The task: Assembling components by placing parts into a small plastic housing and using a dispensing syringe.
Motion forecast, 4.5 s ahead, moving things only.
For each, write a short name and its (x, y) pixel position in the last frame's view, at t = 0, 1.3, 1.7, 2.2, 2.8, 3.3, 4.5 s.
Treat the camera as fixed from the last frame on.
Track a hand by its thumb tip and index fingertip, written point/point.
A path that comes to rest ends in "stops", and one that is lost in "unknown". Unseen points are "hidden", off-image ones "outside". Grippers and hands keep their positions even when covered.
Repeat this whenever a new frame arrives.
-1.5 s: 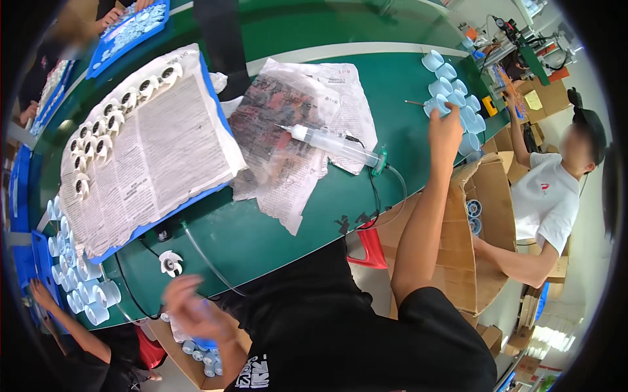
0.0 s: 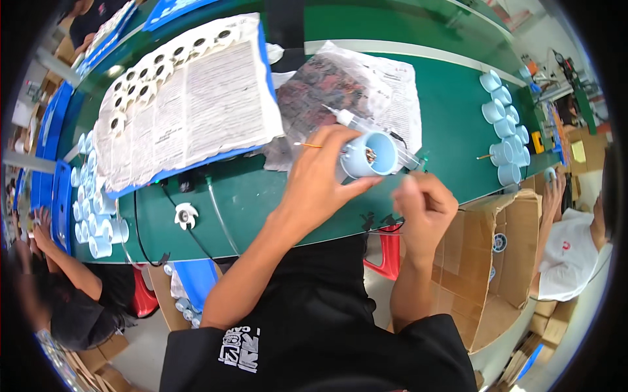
clear dispensing syringe: (378, 134) (405, 193) (401, 200) (397, 202) (397, 202) (397, 202) hidden
light blue plastic housing: (370, 156) (328, 199) (333, 198) (334, 198) hidden hidden (338, 191)
left hand: (371, 176)/(357, 133) (330, 215)/(321, 169) (338, 214)/(328, 175) (338, 214)/(329, 175) unknown
right hand: (403, 178)/(397, 188) (426, 193)/(399, 168) (410, 200)/(393, 181) (401, 202)/(392, 180) (406, 203)/(394, 180) (409, 201)/(395, 181) (162, 104)/(157, 103)

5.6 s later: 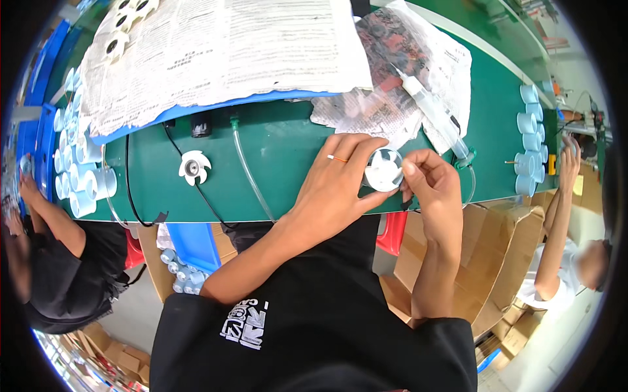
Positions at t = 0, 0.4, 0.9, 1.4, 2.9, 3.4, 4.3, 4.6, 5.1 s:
clear dispensing syringe: (435, 113) (435, 113) (435, 113) (435, 113) (435, 113) (435, 113) (435, 113) (446, 164) (474, 144)
light blue plastic housing: (384, 171) (381, 169) (378, 166) (352, 194) hidden hidden hidden hidden hidden
light blue plastic housing: hidden hidden hidden hidden hidden (522, 151) (457, 115) (450, 189) (375, 164)
white plastic fan impeller: (384, 170) (381, 168) (377, 165) (352, 192) hidden hidden hidden hidden hidden
right hand: (407, 161)/(403, 167) (408, 154)/(409, 158) (434, 156)/(431, 186) (438, 156)/(423, 175) (431, 168)/(417, 186) (519, 146)/(523, 151) (455, 159)/(440, 135) (446, 167)/(441, 143) (498, 152)/(494, 124)

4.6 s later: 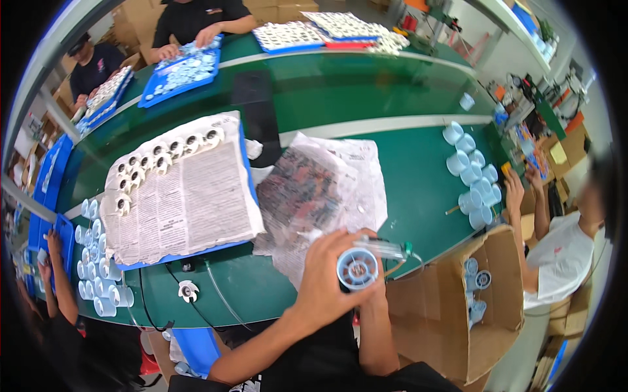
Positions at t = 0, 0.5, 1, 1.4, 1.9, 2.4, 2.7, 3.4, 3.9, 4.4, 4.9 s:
clear dispensing syringe: (371, 246) (377, 222) (365, 264) (360, 265) (359, 264) (365, 265) (371, 256) (348, 207) stops
light blue plastic housing: (357, 269) (304, 269) (307, 268) (308, 268) (309, 268) (308, 267) (308, 267) (315, 262) (320, 267) (311, 267) (307, 266)
white plastic fan impeller: (122, 205) (122, 205) (122, 205) (122, 205) (122, 205) (122, 205) (122, 205) (122, 205) (200, 238) (312, 268) (304, 267)
left hand: (372, 281)/(353, 241) (314, 283)/(300, 253) stops
right hand: (365, 250)/(359, 232) (395, 219)/(387, 198) (363, 263)/(358, 246) (358, 264)/(355, 248) (356, 263)/(354, 246) (363, 264)/(360, 247) (383, 248)/(374, 229) (299, 207)/(291, 213) (136, 213)/(132, 212) (329, 254)/(330, 258) (319, 259)/(325, 257)

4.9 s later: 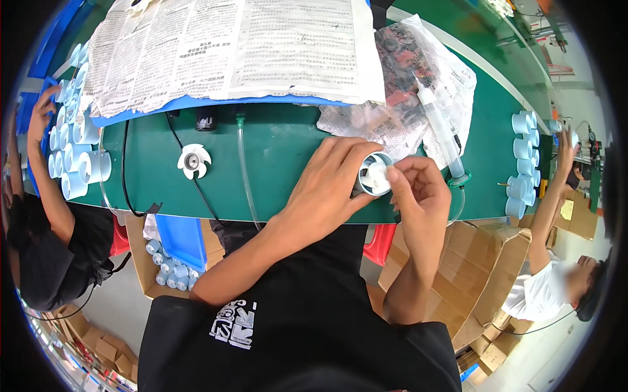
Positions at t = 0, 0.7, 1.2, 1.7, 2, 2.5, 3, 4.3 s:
light blue plastic housing: (375, 173) (381, 177) (385, 172) hidden (67, 90) hidden hidden hidden
light blue plastic housing: hidden hidden hidden hidden hidden hidden (515, 137) (483, 136)
right hand: (395, 172)/(400, 172) (397, 182)/(400, 183) (453, 166)/(436, 195) (435, 157)/(414, 178) (430, 154)/(409, 170) (432, 154)/(415, 175) (515, 128)/(526, 145) (481, 176)/(466, 148)

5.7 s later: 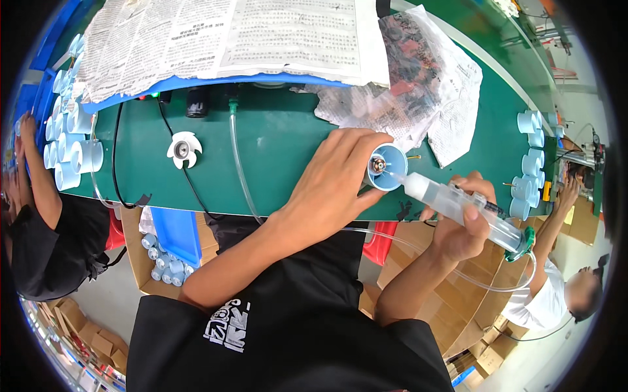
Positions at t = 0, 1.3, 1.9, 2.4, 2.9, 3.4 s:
clear dispensing syringe: (461, 211) (466, 210) (443, 114) (442, 116) (441, 119) (439, 121)
white plastic fan impeller: hidden hidden hidden outside outside (390, 174)
right hand: (476, 215)/(461, 184) (472, 211)/(459, 178) (469, 139)/(446, 127) outside (256, 17)/(248, 13) (414, 175)/(412, 181)

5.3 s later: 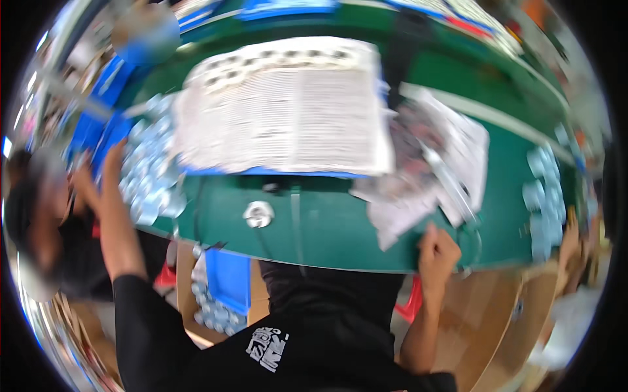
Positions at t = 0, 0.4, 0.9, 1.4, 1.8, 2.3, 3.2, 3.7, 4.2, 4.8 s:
clear dispensing syringe: (448, 184) (448, 184) (448, 184) (448, 184) (454, 216) (491, 218) (465, 252) (465, 252) (463, 230) (459, 210)
light blue plastic housing: hidden (551, 167) (518, 143) (453, 175) (446, 196) (394, 225) (404, 231) stops
left hand: (150, 135)/(149, 133) (128, 132)/(129, 125) (315, 258)/(319, 244) (463, 197)/(453, 160) (454, 218)/(447, 177) (399, 244)/(399, 207) (396, 246)/(404, 211) unknown
right hand: (436, 232)/(432, 249) (530, 148)/(540, 157) (520, 143)/(517, 152) (454, 229)/(451, 207) (453, 222)/(450, 209) (502, 229)/(503, 207) (461, 251)/(460, 230) (462, 250)/(461, 228) unknown

